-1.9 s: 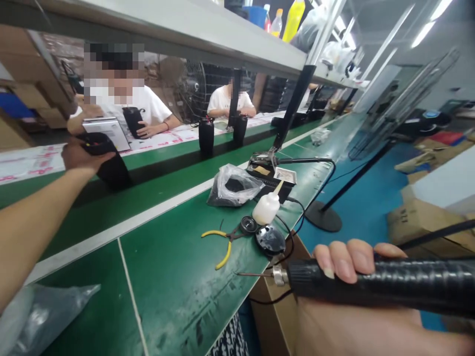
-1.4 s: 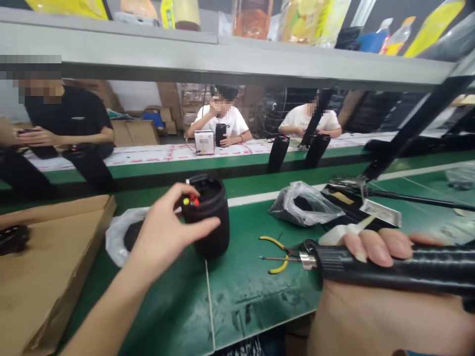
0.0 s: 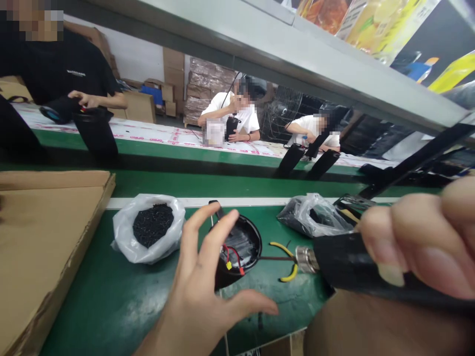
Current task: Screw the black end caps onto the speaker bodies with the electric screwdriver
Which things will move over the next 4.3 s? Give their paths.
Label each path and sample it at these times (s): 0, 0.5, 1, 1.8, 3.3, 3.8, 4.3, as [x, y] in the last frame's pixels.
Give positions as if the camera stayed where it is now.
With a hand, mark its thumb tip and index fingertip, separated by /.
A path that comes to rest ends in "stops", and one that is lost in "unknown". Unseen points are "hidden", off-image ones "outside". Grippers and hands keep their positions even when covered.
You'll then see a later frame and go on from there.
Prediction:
black cylindrical speaker body: [233, 251] [241, 253] [244, 255] [247, 257] [251, 257] [253, 256] [231, 255]
black electric screwdriver: hidden hidden hidden [268, 177] hidden hidden [362, 210]
left hand: [270, 288]/[238, 218] [251, 265]/[229, 216] [251, 267]/[229, 214] [250, 268]/[229, 216] [248, 261]/[229, 215] [254, 265]/[231, 216] [159, 224]/[169, 229]

